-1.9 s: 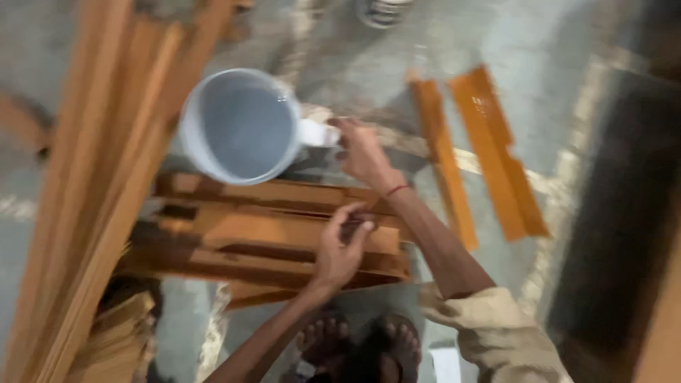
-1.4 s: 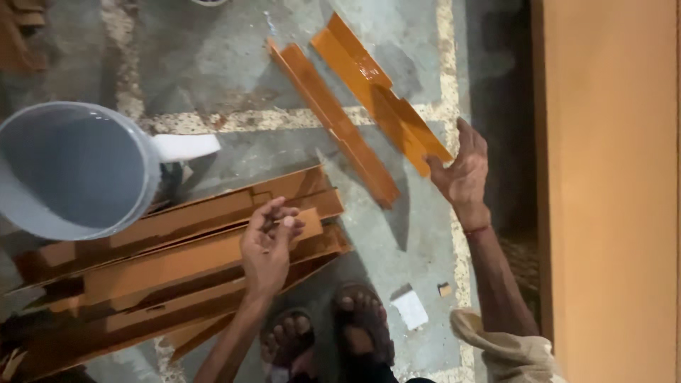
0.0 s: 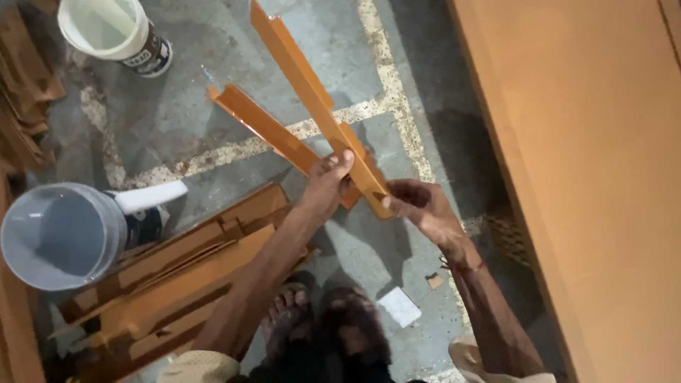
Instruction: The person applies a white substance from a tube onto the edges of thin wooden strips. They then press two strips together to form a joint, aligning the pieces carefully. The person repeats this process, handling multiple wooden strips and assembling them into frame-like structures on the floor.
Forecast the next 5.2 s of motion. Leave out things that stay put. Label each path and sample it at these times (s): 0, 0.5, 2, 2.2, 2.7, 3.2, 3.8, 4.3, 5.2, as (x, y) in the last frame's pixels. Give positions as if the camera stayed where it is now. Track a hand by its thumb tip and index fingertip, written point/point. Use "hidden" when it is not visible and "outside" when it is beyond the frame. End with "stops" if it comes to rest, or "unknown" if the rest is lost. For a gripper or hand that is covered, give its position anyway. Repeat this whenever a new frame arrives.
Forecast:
notched orange-brown folded strip: (325, 112) (311, 116) (332, 88) (337, 93) (334, 130) (342, 147) (348, 136) (347, 134) (346, 139)
left hand: (352, 152)/(367, 154) (350, 173)/(353, 159) (373, 136)/(374, 135) (379, 142)/(381, 141) (322, 138)/(321, 112) (348, 174)/(350, 130) (352, 156)/(352, 118) (361, 127)/(364, 129) (356, 130)/(355, 121)
right hand: (386, 203)/(388, 186) (368, 211)/(377, 188) (368, 174)/(374, 176) (371, 180)/(377, 182) (384, 207)/(395, 195) (353, 212)/(389, 133) (356, 181)/(372, 141) (372, 161)/(377, 151) (362, 189)/(372, 143)

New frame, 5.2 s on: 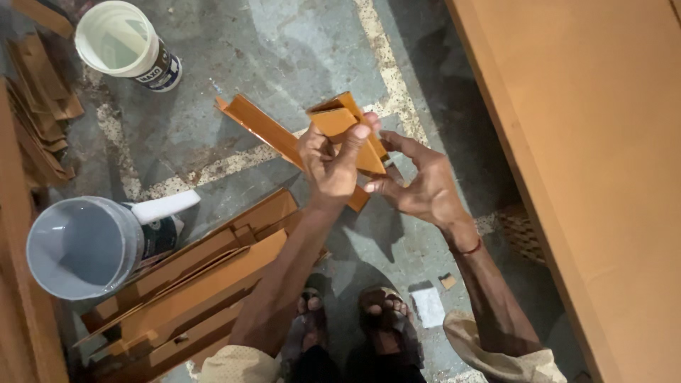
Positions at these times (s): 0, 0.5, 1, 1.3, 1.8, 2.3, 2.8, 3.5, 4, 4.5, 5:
notched orange-brown folded strip: (353, 136) (367, 137) (360, 135) (366, 127) (491, 170) (453, 163) (439, 174) (412, 169) (405, 173) (391, 174) (395, 182)
left hand: (362, 126)/(360, 117) (385, 167)/(382, 154) (382, 160)/(379, 153) (387, 156)/(382, 148) (393, 228)/(389, 178) (359, 179)/(359, 158) (386, 203)/(361, 157) (371, 160)/(367, 145) (405, 185)/(397, 160) (390, 187)/(384, 171) (345, 192)/(343, 180)
right hand: (369, 185)/(379, 138) (379, 178)/(382, 155) (385, 167)/(380, 163) (385, 165)/(382, 156) (471, 200)/(469, 166) (434, 175)/(433, 145) (432, 183)/(433, 149) (414, 175)/(415, 150) (410, 180)/(410, 168) (399, 180)/(398, 167) (414, 185)/(416, 170)

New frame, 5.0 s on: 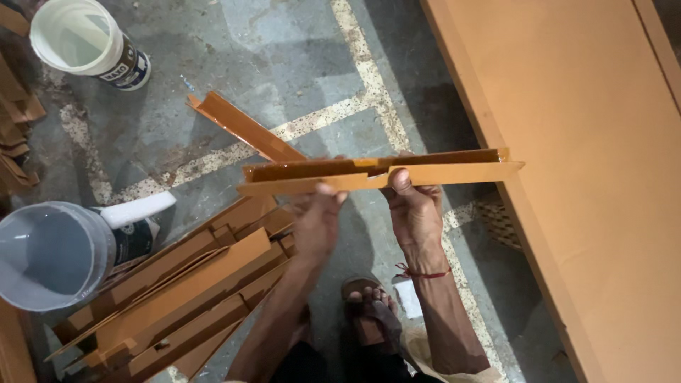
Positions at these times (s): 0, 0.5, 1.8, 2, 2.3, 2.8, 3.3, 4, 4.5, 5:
notched orange-brown folded strip: (378, 172) (368, 177) (340, 120) stops
notched orange-brown folded strip: (266, 144) (266, 144) (263, 146) (266, 154) (277, 164) (268, 151) (284, 138) (295, 144) (294, 142) (309, 169)
left hand: (327, 185)/(325, 172) (303, 155)/(297, 153) (243, 155)/(231, 151) (255, 159)/(242, 155) (290, 193)/(254, 179) (332, 213)/(334, 175) (350, 191)/(354, 181) (320, 178)/(329, 163) (330, 182)/(330, 161) (299, 181)/(297, 132)
right hand: (397, 174)/(399, 159) (420, 180)/(415, 161) (317, 199)/(329, 166) (321, 211)/(332, 195) (331, 232)/(332, 205) (338, 244)/(345, 204) (350, 208)/(362, 207) (366, 228)/(366, 221) (356, 238)/(373, 187) (346, 226)/(358, 170)

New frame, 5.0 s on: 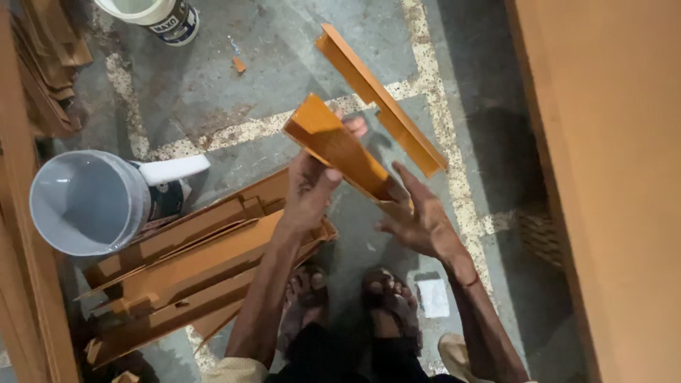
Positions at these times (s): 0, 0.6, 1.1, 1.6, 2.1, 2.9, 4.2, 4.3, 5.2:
notched orange-brown folded strip: (349, 157) (346, 161) (337, 151) (354, 163) (349, 162) (358, 170) (438, 151) (434, 151) (386, 199)
left hand: (338, 170)/(338, 115) (364, 182)/(354, 151) (359, 155)/(363, 153) (332, 137)/(328, 128) (370, 155)/(366, 158) (343, 133)/(341, 144) (396, 217)/(396, 205) (392, 213)/(397, 208) (363, 183)/(366, 183)
right hand: (374, 218)/(393, 161) (364, 195)/(374, 164) (371, 170)/(375, 173) (370, 183)/(377, 159) (359, 174)/(364, 165) (370, 186)/(379, 181) (398, 189)/(399, 182) (396, 189)/(398, 185) (390, 218)/(402, 182)

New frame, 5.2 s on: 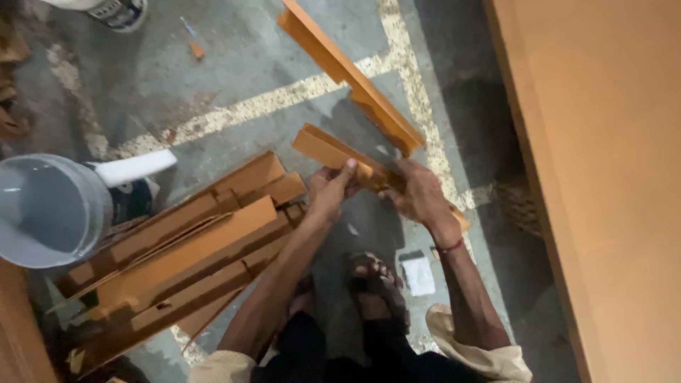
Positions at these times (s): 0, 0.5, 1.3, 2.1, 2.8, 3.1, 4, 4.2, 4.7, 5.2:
notched orange-brown folded strip: (375, 176) (380, 181) (381, 153) (379, 177) (376, 187) (374, 197) stops
left hand: (349, 160)/(353, 160) (377, 140)/(374, 112) (408, 147)/(392, 105) (393, 152)/(377, 110) (364, 135)/(335, 96) (348, 130)/(314, 90) (326, 111)/(289, 76) (327, 111)/(289, 75) (323, 110)/(288, 74) (317, 103)/(282, 73)
right hand: (379, 195)/(390, 157) (417, 166)/(436, 151) (409, 161)/(435, 136) (407, 174)/(435, 147) (428, 192)/(456, 163) (434, 199)/(463, 178) (452, 207)/(476, 188) stops

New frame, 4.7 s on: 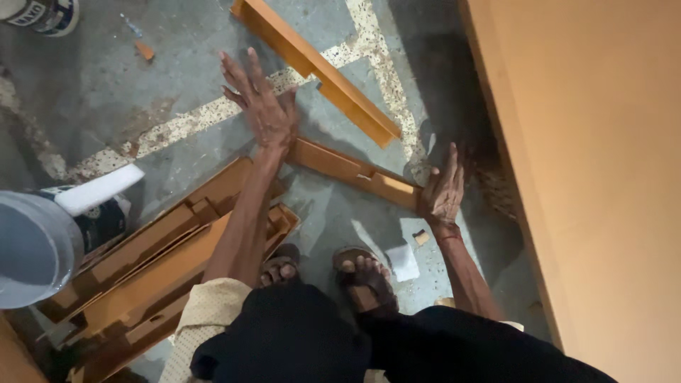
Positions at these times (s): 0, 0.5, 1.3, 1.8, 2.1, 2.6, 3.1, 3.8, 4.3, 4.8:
left hand: (293, 88)/(249, 52) (285, 81)/(243, 51) (287, 79)/(248, 48) (287, 79)/(249, 45) (286, 78)/(249, 46) (286, 77)/(248, 43) (283, 76)/(246, 44) (283, 75)/(248, 42) (285, 68)/(246, 32) (271, 165)/(259, 141)
right hand: (437, 169)/(455, 146) (440, 172)/(457, 149) (438, 171)/(455, 148) (438, 170)/(454, 147) (438, 169)/(455, 146) (438, 169)/(454, 147) (438, 169)/(454, 145) (440, 168)/(454, 144) (437, 166)/(452, 143) (398, 200)/(428, 158)

